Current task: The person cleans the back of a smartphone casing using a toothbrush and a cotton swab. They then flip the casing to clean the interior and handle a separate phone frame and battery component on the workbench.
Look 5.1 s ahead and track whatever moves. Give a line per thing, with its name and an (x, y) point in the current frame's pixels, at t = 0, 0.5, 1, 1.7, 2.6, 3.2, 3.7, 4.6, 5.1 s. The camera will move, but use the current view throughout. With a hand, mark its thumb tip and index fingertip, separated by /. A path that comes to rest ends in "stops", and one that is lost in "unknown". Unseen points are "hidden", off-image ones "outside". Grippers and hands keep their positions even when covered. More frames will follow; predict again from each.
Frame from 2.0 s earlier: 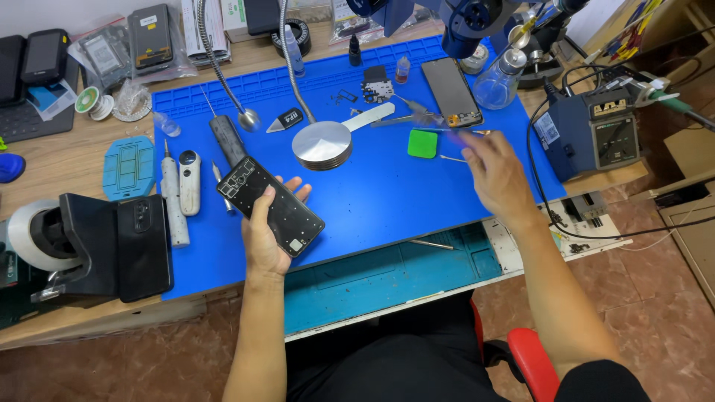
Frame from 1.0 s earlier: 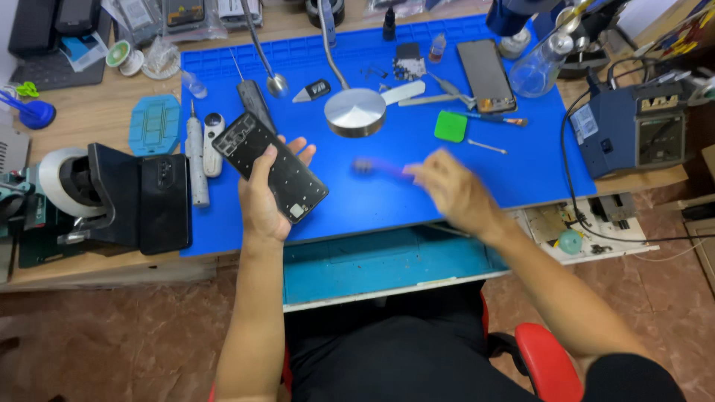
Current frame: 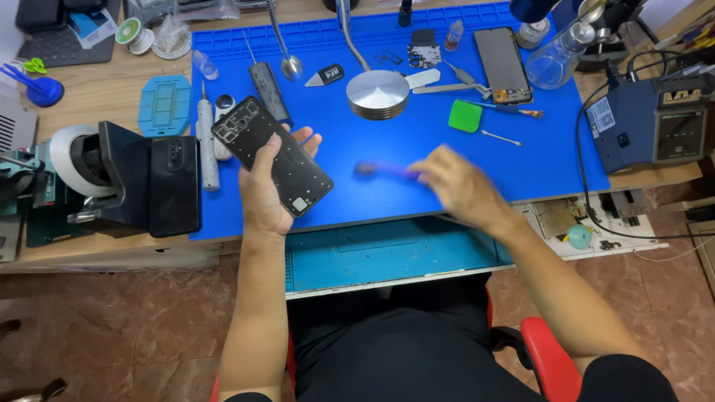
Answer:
black smartphone frame with battery: (273, 156) (313, 132) (318, 128) (328, 133) (330, 138) stops
purple toothbrush: (400, 172) (410, 197) (448, 175) (478, 154) (456, 177) (433, 177) (445, 219) (472, 200) (549, 179)
left hand: (281, 143)/(290, 132) (329, 116)/(331, 111) (337, 113)/(334, 113) (347, 118)/(343, 117) (348, 125)/(345, 124) (345, 125)/(349, 127) (353, 123)/(349, 124) (353, 124)/(348, 124) (344, 130)/(348, 123)
right hand: (422, 185)/(412, 179) (432, 211)/(421, 203) (469, 192)/(456, 184) (496, 177)/(490, 165) (477, 189)/(465, 184) (455, 187)/(443, 183) (467, 233)/(456, 224) (493, 221)/(478, 211) (564, 213)/(562, 198)

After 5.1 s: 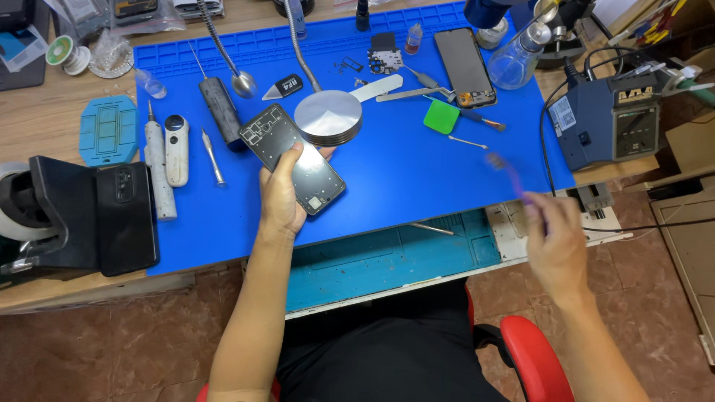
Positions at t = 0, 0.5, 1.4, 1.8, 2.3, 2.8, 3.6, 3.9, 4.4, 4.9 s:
black smartphone frame with battery: (293, 160) (293, 160) (265, 158) (259, 157) (260, 168) (273, 173) (249, 163) (256, 159) (279, 160) (280, 165)
purple toothbrush: (516, 183) (419, 239) (361, 244) (357, 195) (362, 119) (383, 90) (359, 246) (372, 213) (413, 169) (452, 172)
left hand: (304, 151)/(308, 141) (314, 141)/(310, 141) (289, 137)/(288, 132) (277, 145)/(282, 131) (273, 157)/(281, 143) (284, 163)/(290, 150) (263, 151)/(269, 138) (272, 148)/(279, 134) (296, 149)/(301, 137) (295, 155)/(301, 141)
right hand: (533, 217)/(530, 201) (442, 263)/(427, 250) (392, 251)/(375, 248) (374, 208)/(366, 203) (356, 127)/(360, 131) (398, 109)/(396, 106) (374, 249)/(372, 247) (394, 224)/(384, 222) (435, 190)/(421, 184) (469, 192)/(463, 189)

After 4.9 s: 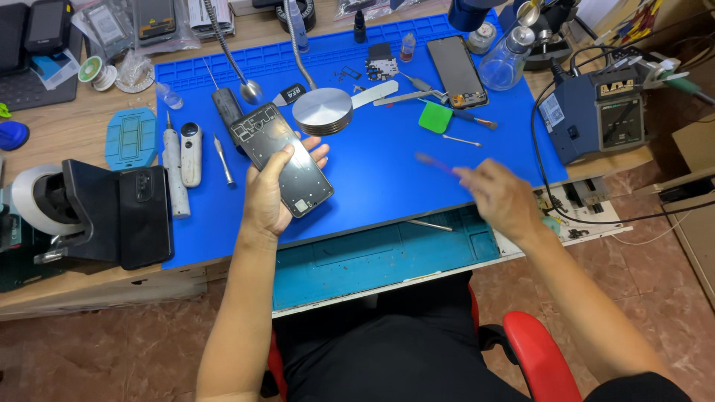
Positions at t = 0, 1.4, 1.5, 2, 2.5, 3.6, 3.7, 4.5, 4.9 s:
black smartphone frame with battery: (283, 160) (319, 163) (333, 170) (354, 154) (373, 155) (340, 172) (332, 174) (336, 182) (340, 186)
purple toothbrush: (449, 170) (396, 261) stops
white cotton swab: (461, 140) (461, 140) (461, 140) (461, 140) (461, 140) (461, 140) (461, 140) (362, 178) (360, 147)
left hand: (297, 152)/(303, 141) (325, 152)/(337, 138) (335, 153)/(346, 138) (273, 195)/(270, 175) (346, 231)/(373, 184) (347, 178)/(342, 154) (333, 173)/(339, 147) (344, 175)/(355, 162) (358, 178)/(367, 179)
right hand: (464, 186)/(459, 185) (400, 251)/(392, 229) (378, 221)/(385, 169) (371, 189)/(367, 139) (423, 192)/(442, 132) (346, 205)/(355, 156) (377, 185)/(370, 163) (364, 187)/(364, 185) (359, 152)/(360, 155)

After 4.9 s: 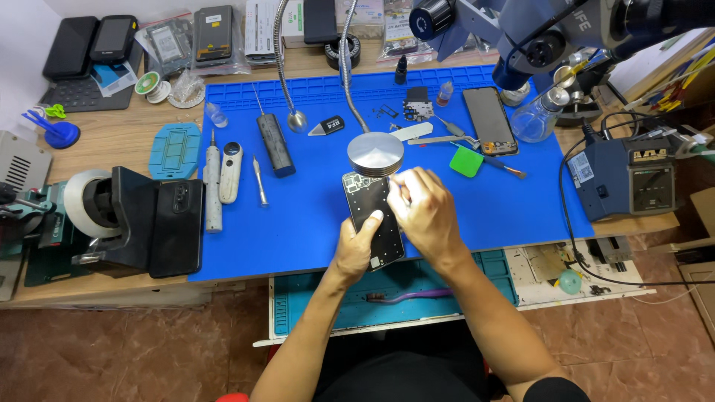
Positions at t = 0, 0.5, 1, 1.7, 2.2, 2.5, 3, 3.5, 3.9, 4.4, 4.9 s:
black smartphone frame with battery: (373, 219) (376, 220) (376, 221) (377, 220) (377, 222) (378, 221) (377, 219) (377, 216) (377, 217) (375, 215) (357, 208)
white cotton swab: (398, 184) (404, 180) (408, 179) (403, 175) (402, 176) (401, 183) (398, 187) (399, 206) (397, 199) (396, 190) (400, 244)
left hand: (391, 213)/(399, 215) (399, 222)/(405, 234) (399, 217)/(406, 232) (397, 217)/(406, 226) (395, 219)/(407, 222) (392, 220)/(404, 220) (392, 220)/(405, 217) (389, 218)/(399, 219) (394, 217)/(405, 218) (390, 212)/(402, 212) (367, 204)/(381, 198)
right hand: (396, 188)/(396, 192) (395, 180)/(400, 184) (403, 181)/(406, 185) (404, 179)/(406, 181) (409, 183)/(406, 183) (406, 187)/(409, 190) (402, 189)/(415, 194) (398, 221)/(413, 224) (402, 205)/(412, 210) (400, 193)/(409, 197) (405, 251)/(404, 247)

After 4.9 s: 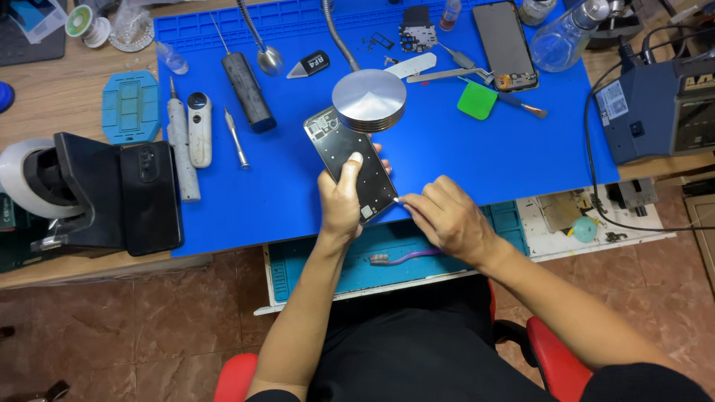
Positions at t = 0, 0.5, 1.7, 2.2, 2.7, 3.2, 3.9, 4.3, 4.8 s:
black smartphone frame with battery: (351, 164) (338, 161) (321, 162) (313, 163) (378, 178) (383, 144) (368, 153) (375, 158) (358, 144)
white cotton swab: (402, 202) (396, 193) (373, 213) (390, 183) (435, 118) stops
left hand: (362, 159)/(378, 151) (345, 159)/(361, 148) (321, 159)/(322, 133) (308, 169)/(310, 139) (388, 203)/(398, 166) (354, 182)/(320, 140) (365, 165)/(365, 137) (373, 176)/(373, 148) (354, 163)/(349, 134)
right hand: (408, 211)/(407, 206) (402, 203)/(399, 199) (378, 221)/(376, 217) (396, 191)/(391, 188) (458, 181)/(402, 191) (425, 172)/(402, 154) (396, 172)/(401, 147) (399, 177)/(402, 161) (391, 197)/(379, 175)

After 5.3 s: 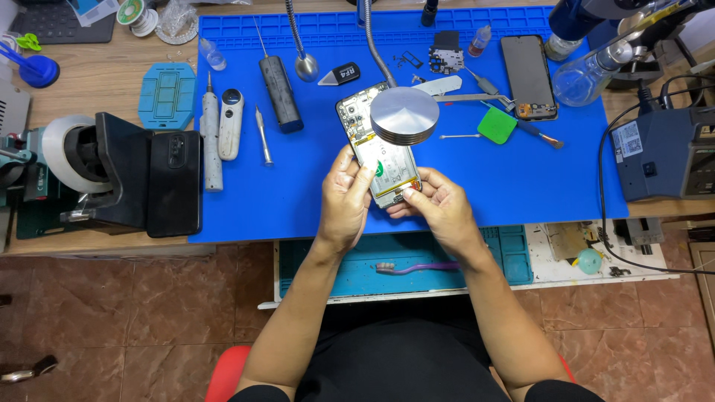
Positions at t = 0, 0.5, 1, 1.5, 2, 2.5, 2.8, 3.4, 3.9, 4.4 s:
black smartphone frame with battery: (379, 146) (376, 143) (373, 141) (375, 149) (379, 169) (382, 168) (379, 165) (378, 171) stops
round silver gooseneck lamp: (404, 115) (404, 115) (404, 115) (404, 115) (404, 115) (231, 57) (259, 77) (291, 57) (351, 30) (363, 28)
left hand: (376, 168)/(371, 140) (380, 165)/(370, 129) (378, 164)/(368, 130) (381, 169)/(371, 136) (379, 189)/(382, 155) (379, 186)/(382, 156) (377, 186)/(380, 153) (375, 189)/(379, 159) stops
right hand: (406, 197)/(400, 177) (402, 202)/(394, 197) (402, 196)/(396, 191) (403, 203)/(399, 199) (381, 45)/(365, 86) outside outside (296, 36)/(298, 18) (320, 40)/(314, 24) (327, 33)/outside

